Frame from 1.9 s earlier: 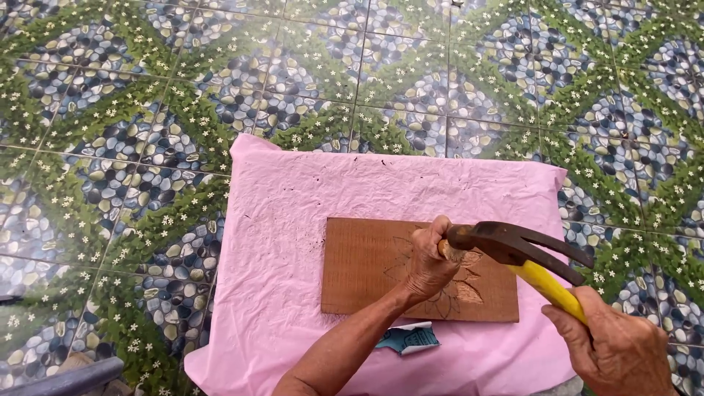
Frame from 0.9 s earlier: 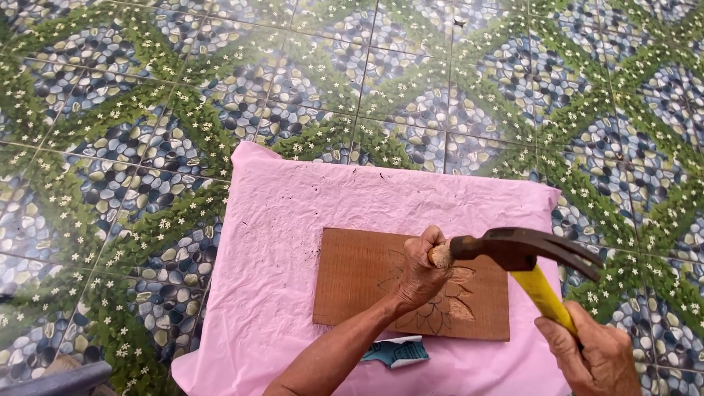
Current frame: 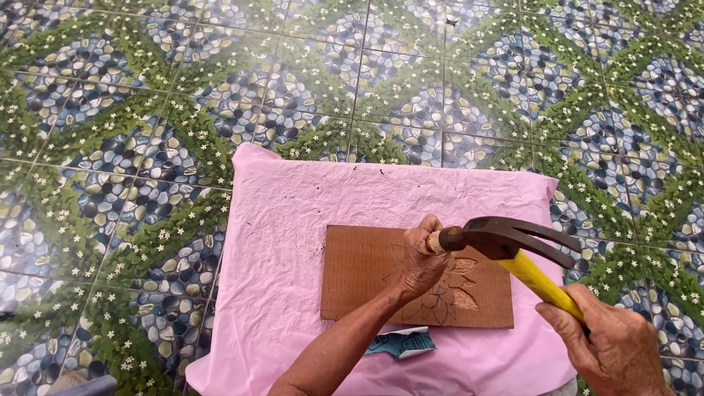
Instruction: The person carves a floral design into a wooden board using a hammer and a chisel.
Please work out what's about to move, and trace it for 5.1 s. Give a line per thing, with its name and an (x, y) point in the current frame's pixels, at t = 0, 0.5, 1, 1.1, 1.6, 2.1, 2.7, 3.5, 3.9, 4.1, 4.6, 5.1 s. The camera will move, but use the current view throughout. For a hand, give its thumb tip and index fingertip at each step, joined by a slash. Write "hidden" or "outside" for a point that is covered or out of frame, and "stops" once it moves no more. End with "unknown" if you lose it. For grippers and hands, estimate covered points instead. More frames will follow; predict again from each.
claw hammer with yellow and black handle: (530, 275) (592, 273) (546, 263) (533, 261) (532, 245) (546, 253) (553, 253) (533, 259) (532, 259) (530, 259) (523, 251) (508, 245)
chisel with wooden handle: (436, 243) (439, 245) (422, 231) (421, 233) (427, 232) (427, 234) (399, 225) (404, 234) (404, 235) (402, 236) (406, 236) (415, 240)
left hand: (465, 240)/(446, 244) (459, 235)/(441, 244) (447, 228)/(434, 235) (448, 234)/(435, 236) (448, 225)/(436, 232) (448, 226)/(435, 232) (422, 215)/(415, 226) (438, 229)/(420, 239) (437, 231)/(420, 241) (435, 231)/(420, 241) (435, 228)/(424, 238) (443, 230)/(434, 227)
right hand: (547, 313)/(563, 310) (584, 305)/(590, 297) (563, 308)/(573, 300) (552, 305)/(563, 299) (548, 280)/(554, 262) (550, 286)/(544, 262) (557, 295)/(558, 301) (546, 302)/(545, 304) (545, 301)/(545, 305) (545, 301)/(544, 305) (545, 295)/(552, 296) (534, 285)/(556, 274)

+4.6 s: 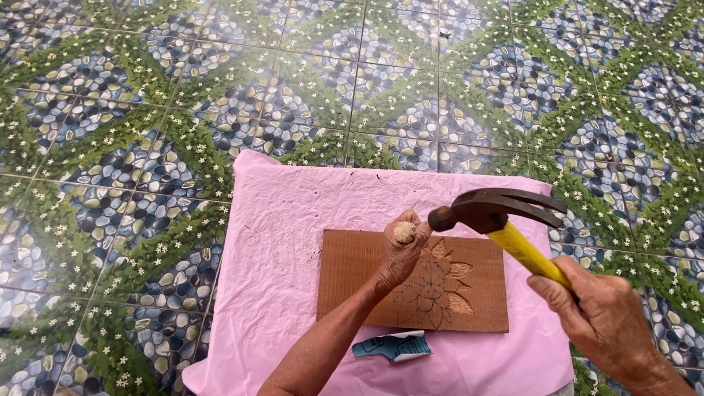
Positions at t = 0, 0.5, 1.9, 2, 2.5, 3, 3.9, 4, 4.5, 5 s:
claw hammer with yellow and black handle: (517, 244) (475, 241) (588, 323) (587, 324) (582, 320) (553, 309) (482, 314) (481, 314) (485, 315) (491, 318)
chisel with wooden handle: (404, 234) (413, 239) (233, 281) (231, 287) (236, 281) (250, 258) (392, 220) (393, 220) (394, 218) (388, 217)
left hand: (431, 226)/(421, 235) (440, 228)/(431, 226) (238, 276)/(227, 262) (238, 293)/(224, 266) (243, 290)/(223, 256) (291, 238)/(288, 232) (414, 198)/(402, 211) (414, 199)/(403, 211) (416, 200)/(405, 211) (407, 194)/(396, 206)
right hand: (539, 285)/(546, 287) (529, 277)/(550, 266) (562, 343)/(570, 340) (562, 342)/(566, 340) (558, 329)/(562, 329) (530, 327)/(526, 324) (476, 328)/(472, 335) (476, 328)/(473, 335) (474, 328)/(472, 337) (479, 329)/(493, 353)

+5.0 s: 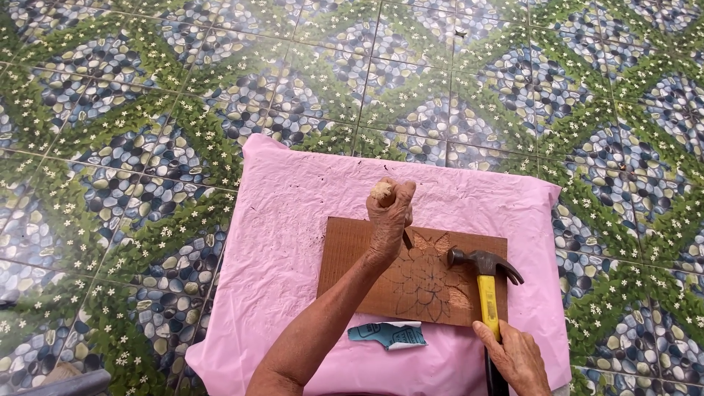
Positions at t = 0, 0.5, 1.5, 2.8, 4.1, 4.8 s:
claw hammer with yellow and black handle: (488, 303) (473, 320) stops
chisel with wooden handle: (392, 209) (466, 306) (473, 252) (476, 243) (478, 249) (473, 258)
left hand: (412, 188)/(400, 199) (508, 342)/(491, 323) (423, 297)/(417, 263) (419, 295)/(417, 268) (419, 296)/(417, 266) (416, 305)/(418, 262)
right hand: (478, 326)/(491, 351) (498, 310)/(488, 303) (426, 246)/(422, 240) (432, 248)/(428, 240) (436, 247)/(431, 240) (431, 251)/(429, 245)

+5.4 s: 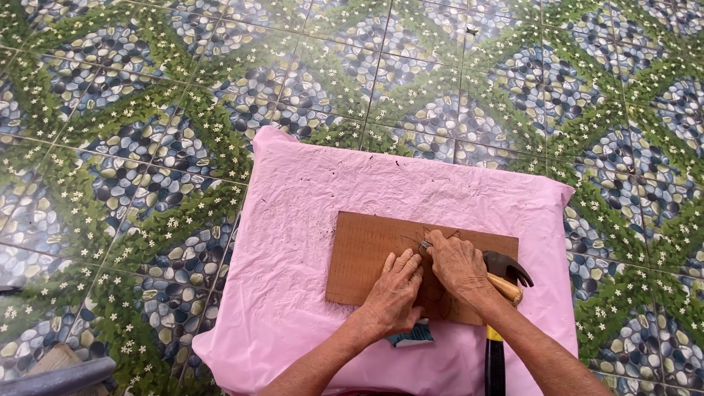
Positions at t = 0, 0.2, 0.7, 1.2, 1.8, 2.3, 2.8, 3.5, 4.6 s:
chisel with wooden handle: (479, 273) (476, 274) (471, 284) (479, 283) (471, 283) (476, 284) (492, 290) (478, 282) (475, 282)
right hand: (432, 250)/(435, 242) (430, 250)/(435, 243) (431, 255)/(434, 252) (435, 252)/(442, 252) (429, 256)/(435, 253) (437, 267)/(435, 259) (447, 266)/(449, 265) (431, 252)/(439, 257) (429, 253)/(439, 260)

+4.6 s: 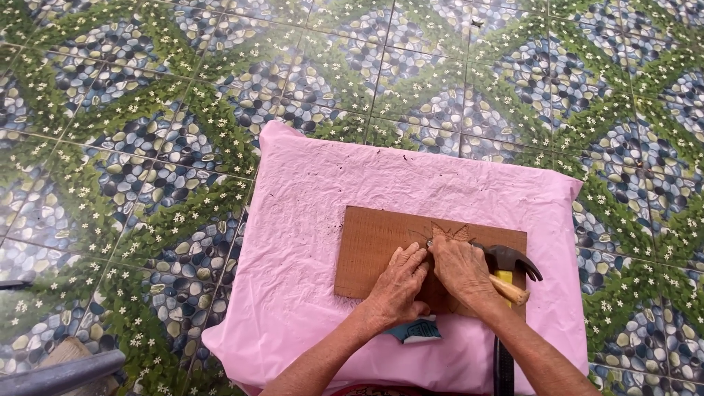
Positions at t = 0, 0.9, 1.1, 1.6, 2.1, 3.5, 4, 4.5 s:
chisel with wooden handle: (482, 276) (509, 265) (493, 237) (473, 209) (486, 216) (498, 221) (539, 304) (504, 324)
left hand: (424, 311)/(427, 263) (425, 311)/(424, 262) (424, 312)/(424, 263) (424, 309)/(423, 264) (424, 308)/(424, 264) (425, 311)/(424, 262) (439, 284)/(436, 235) (436, 289)/(459, 276)
right hand: (435, 247)/(445, 255) (459, 253)/(459, 256) (449, 238)/(445, 240) (440, 234)/(438, 230) (446, 236)/(443, 231) (456, 230)/(455, 230) (489, 259)/(490, 264) (519, 276)/(507, 267)

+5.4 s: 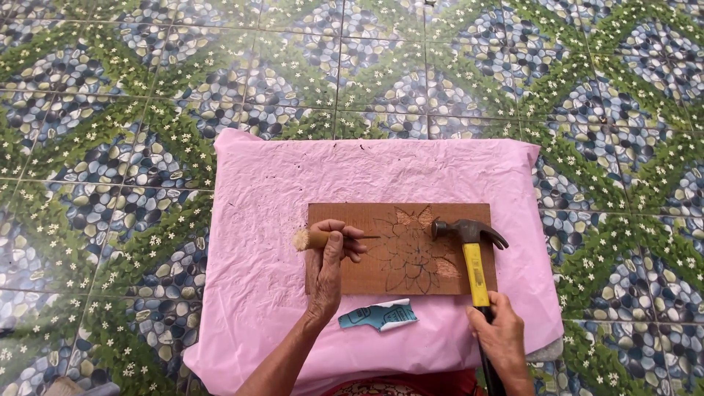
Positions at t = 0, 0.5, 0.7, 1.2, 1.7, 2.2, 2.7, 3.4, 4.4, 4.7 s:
claw hammer with yellow and black handle: (477, 280) (541, 282) (510, 284) (479, 302) (476, 304) stops
chisel with wooden handle: (333, 238) (332, 232) (331, 230) (356, 218) (356, 208) (352, 206) (350, 208) (349, 209) stops
left hand: (337, 234)/(343, 226) (343, 230)/(349, 224) (337, 228)/(346, 225) (367, 219)/(361, 207) (357, 205)/(351, 196) (349, 199)/(342, 193) (349, 200)/(341, 197) (345, 199)/(338, 196) (334, 209)/(321, 192) (340, 215)/(326, 195)
right hand: (471, 312)/(486, 297) (519, 318)/(515, 299) (501, 318)/(491, 302) (483, 335)/(469, 326) (476, 339)/(461, 330) (474, 338)/(459, 330) (474, 337)/(460, 329) (473, 338)/(459, 330) stops

